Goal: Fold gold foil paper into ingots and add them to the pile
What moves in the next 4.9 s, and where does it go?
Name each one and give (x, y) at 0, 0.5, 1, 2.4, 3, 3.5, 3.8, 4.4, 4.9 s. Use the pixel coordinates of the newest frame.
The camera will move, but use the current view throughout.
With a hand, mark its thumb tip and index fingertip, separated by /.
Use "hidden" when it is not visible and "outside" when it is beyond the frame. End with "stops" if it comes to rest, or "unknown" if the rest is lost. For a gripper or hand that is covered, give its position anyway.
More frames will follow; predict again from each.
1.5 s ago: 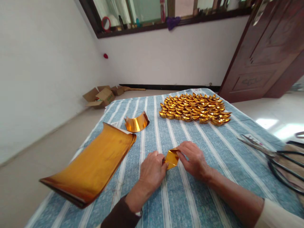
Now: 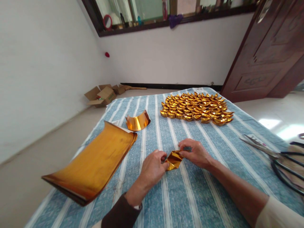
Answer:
left hand: (165, 164)/(168, 163) (166, 156)/(167, 164) (171, 166)/(171, 169) (168, 161)/(169, 168) (169, 161)/(169, 168) (169, 161)/(169, 168) (170, 160)/(168, 167) (166, 163)/(165, 168) (163, 162)/(166, 165)
right hand: (181, 152)/(180, 153) (184, 156)/(184, 159) (183, 160)/(182, 162) (181, 156)/(181, 160) (180, 157)/(184, 163) (181, 158)/(184, 163) (179, 161)/(182, 165) (179, 166)/(182, 170) (180, 166)/(182, 170)

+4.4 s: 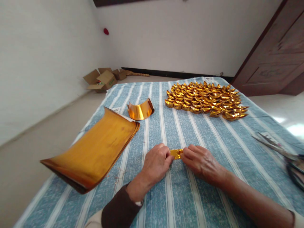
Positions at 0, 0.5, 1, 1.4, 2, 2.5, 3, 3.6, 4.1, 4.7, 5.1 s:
small folded gold foil piece: (176, 154) (175, 155) (181, 151) (182, 152) (182, 152) (182, 152) (181, 153) (179, 153) (179, 153) (176, 156) (188, 146)
left hand: (169, 156)/(168, 160) (166, 154)/(169, 157) (185, 175)/(184, 154) (188, 182)/(184, 154) (188, 186)/(185, 155) (183, 185)/(184, 156) (175, 180)/(179, 159) (169, 169)/(172, 161) (175, 150)/(175, 151) (180, 151)/(179, 151) (183, 147)/(184, 150)
right hand: (183, 159)/(186, 164) (184, 160)/(185, 163) (185, 163)/(185, 164) (190, 167)/(183, 160) (196, 160)/(186, 155) (193, 165)/(185, 160) (191, 163)/(188, 166) (190, 162)/(187, 165) (189, 162)/(187, 164) (193, 162)/(190, 165) (198, 147)/(195, 141)

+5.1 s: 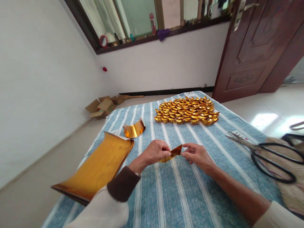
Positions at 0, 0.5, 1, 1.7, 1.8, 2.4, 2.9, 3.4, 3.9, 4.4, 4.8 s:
small folded gold foil piece: (173, 153) (172, 157) (170, 168) (171, 168) (171, 168) (171, 167) (170, 163) stops
left hand: (169, 155)/(170, 157) (169, 159)/(171, 160) (168, 171)/(171, 171) (170, 178)/(173, 173) (170, 179)/(173, 173) (170, 183)/(174, 175) (169, 184)/(173, 172) (168, 186)/(171, 175) (167, 187)/(170, 174) (167, 184)/(172, 174) (166, 184)/(172, 173)
right hand: (181, 153)/(180, 149) (180, 163)/(180, 168) (176, 177)/(178, 181) (177, 173)/(176, 177) (177, 173)/(176, 177) (176, 172)/(174, 175) (175, 170)/(173, 173) (172, 168)/(175, 173) stops

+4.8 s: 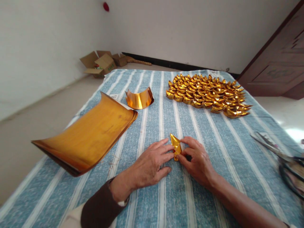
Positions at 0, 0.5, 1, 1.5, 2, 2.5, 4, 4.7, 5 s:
small folded gold foil piece: (176, 147) (176, 147) (177, 147) (176, 148) (176, 148) (176, 149) (172, 152) (172, 147) (173, 147)
left hand: (168, 169)/(178, 160) (168, 169)/(177, 161) (168, 167)/(177, 162) (169, 166)/(179, 162) (169, 165)/(179, 163) (168, 165)/(179, 163) (169, 148)/(170, 150) (170, 148)/(170, 149) (172, 148)/(172, 149)
right hand: (179, 153)/(180, 158) (177, 157)/(181, 158) (177, 156)/(181, 159) (178, 155)/(181, 159) (181, 154)/(182, 160) (182, 155)/(182, 160) (177, 166)/(174, 168) (176, 159)/(173, 162) (178, 155)/(175, 161)

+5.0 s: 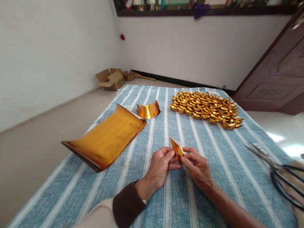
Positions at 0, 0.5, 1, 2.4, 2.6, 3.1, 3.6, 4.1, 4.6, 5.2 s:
small folded gold foil piece: (178, 150) (177, 149) (177, 149) (176, 148) (177, 149) (176, 149) (176, 150) (176, 150) (176, 149) (186, 159)
left hand: (177, 151)/(177, 152) (178, 150)/(178, 151) (178, 150)/(179, 150) (180, 153)/(176, 153) (179, 153)/(176, 151) (177, 152)/(175, 147) (178, 153)/(177, 149) (177, 151)/(175, 149) (179, 152)/(176, 148) (182, 164)/(183, 156)
right hand: (182, 157)/(180, 162) (182, 155)/(182, 159) (183, 152)/(183, 156) (180, 157)/(182, 159) (180, 158)/(184, 155) (182, 156)/(183, 160) (182, 156)/(184, 162) (179, 159)/(182, 163) (179, 159)/(181, 163) (187, 158)/(184, 152)

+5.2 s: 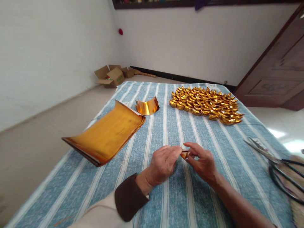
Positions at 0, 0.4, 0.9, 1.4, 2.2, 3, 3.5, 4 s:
small folded gold foil piece: (184, 154) (182, 155) (178, 162) (178, 160) (177, 154) stops
left hand: (180, 159)/(181, 151) (179, 158)/(182, 150) (174, 156)/(182, 152) (175, 158)/(180, 145) (176, 159)/(178, 143) (172, 159)/(177, 142) (174, 157)/(177, 142) (173, 156)/(177, 142)
right hand: (184, 154)/(182, 147) (181, 161)/(178, 150) (180, 161)/(179, 164) (181, 165)/(179, 165) (180, 159)/(177, 160) (178, 156)/(180, 162) stops

